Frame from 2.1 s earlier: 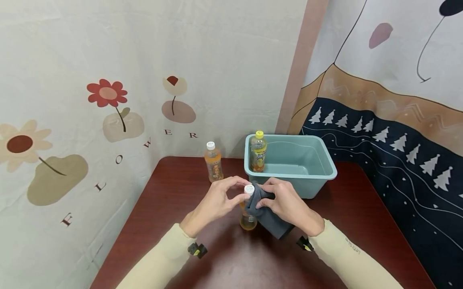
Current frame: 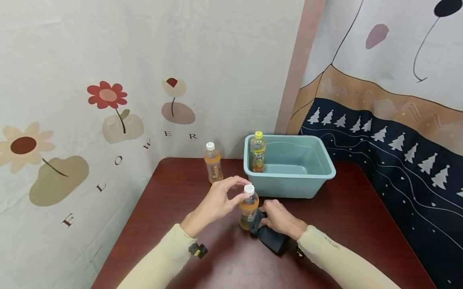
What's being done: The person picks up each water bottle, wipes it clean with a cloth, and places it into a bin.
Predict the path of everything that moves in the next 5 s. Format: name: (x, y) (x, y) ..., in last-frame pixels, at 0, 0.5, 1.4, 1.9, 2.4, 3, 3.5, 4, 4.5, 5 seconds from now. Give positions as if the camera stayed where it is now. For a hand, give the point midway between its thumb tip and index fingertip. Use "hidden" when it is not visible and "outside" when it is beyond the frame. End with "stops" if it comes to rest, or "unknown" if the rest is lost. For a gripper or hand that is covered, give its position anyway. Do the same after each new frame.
dark gray cloth: (268, 235) (269, 227) (268, 216) (272, 215) (277, 215) (278, 220) (271, 220) (265, 216) (267, 229) (265, 234)
right hand: (251, 221) (250, 211) (248, 197) (255, 196) (262, 197) (261, 200) (253, 203) (248, 200) (253, 218) (252, 222)

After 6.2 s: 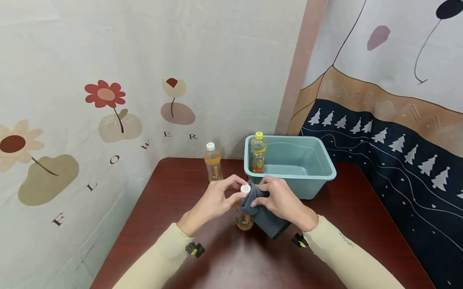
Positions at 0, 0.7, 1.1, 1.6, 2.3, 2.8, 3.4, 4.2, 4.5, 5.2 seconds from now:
dark gray cloth: (265, 216) (266, 219) (268, 227) (266, 237) (267, 225) (264, 220) (266, 222) (266, 238) (266, 237) (267, 221)
right hand: (245, 198) (247, 202) (249, 211) (250, 227) (249, 207) (246, 201) (249, 204) (249, 223) (249, 221) (249, 203)

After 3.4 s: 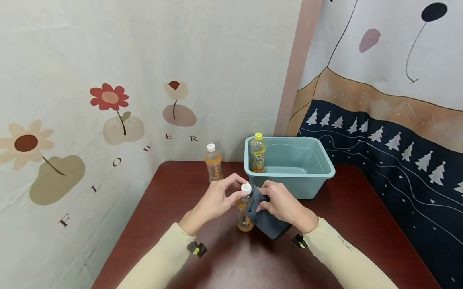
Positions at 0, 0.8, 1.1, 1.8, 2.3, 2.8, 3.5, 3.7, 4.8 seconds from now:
dark gray cloth: (266, 219) (267, 237) (267, 236) (267, 218) (266, 213) (272, 214) (282, 210) (282, 212) (268, 216)
right hand: (249, 202) (250, 222) (249, 220) (249, 201) (246, 197) (254, 196) (266, 195) (268, 196) (248, 200)

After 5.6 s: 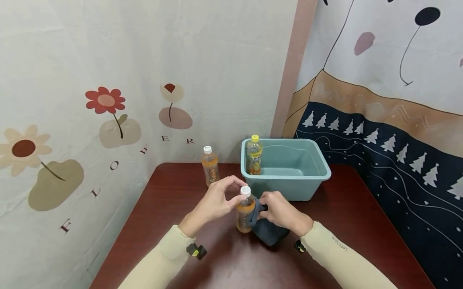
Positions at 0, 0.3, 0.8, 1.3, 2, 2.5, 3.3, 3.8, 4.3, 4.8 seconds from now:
dark gray cloth: (266, 229) (267, 237) (267, 236) (267, 225) (264, 215) (266, 222) (266, 237) (267, 232) (266, 220) (262, 218)
right hand: (249, 215) (249, 223) (249, 223) (248, 209) (245, 199) (249, 206) (248, 225) (249, 217) (247, 201) (243, 199)

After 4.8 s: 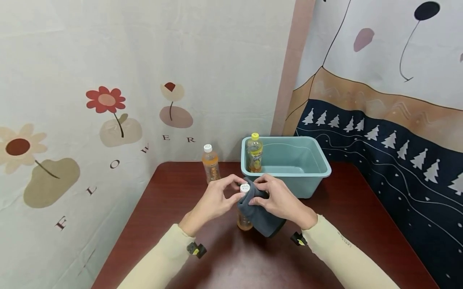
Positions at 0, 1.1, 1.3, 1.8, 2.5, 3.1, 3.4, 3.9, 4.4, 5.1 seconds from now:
white-capped bottle of amber drink: (243, 212) (245, 210) (245, 209) (245, 209) (245, 210) (244, 213) (245, 213) (243, 208) (234, 185) (241, 145)
dark gray cloth: (262, 215) (267, 227) (267, 230) (266, 234) (269, 225) (265, 213) (264, 213) (272, 213) (279, 211) (279, 212)
left hand: (239, 191) (239, 191) (240, 190) (240, 190) (239, 190) (239, 191) (239, 190) (238, 187) (225, 160) (230, 116)
right hand: (243, 197) (249, 214) (249, 219) (248, 223) (248, 208) (245, 196) (245, 197) (255, 197) (263, 197) (263, 197)

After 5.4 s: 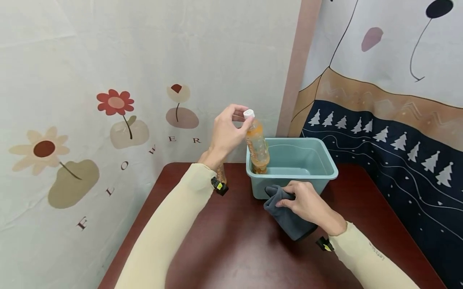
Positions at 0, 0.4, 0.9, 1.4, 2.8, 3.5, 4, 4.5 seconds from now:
white-capped bottle of amber drink: (256, 144) (259, 149) (259, 157) (259, 164) stops
white-capped bottle of amber drink: (221, 173) (221, 173) (221, 173) (221, 173) (221, 173) (220, 170) (227, 180) (232, 187)
dark gray cloth: (287, 217) (288, 217) (290, 217) (291, 219) (296, 219) (297, 221) (297, 223) (293, 223)
left hand: (244, 114) (251, 124) (254, 137) (253, 148) (212, 145) (212, 152) (216, 161) (224, 168)
right hand: (270, 201) (271, 202) (273, 203) (274, 204) (281, 205) (281, 207) (280, 208) (278, 208)

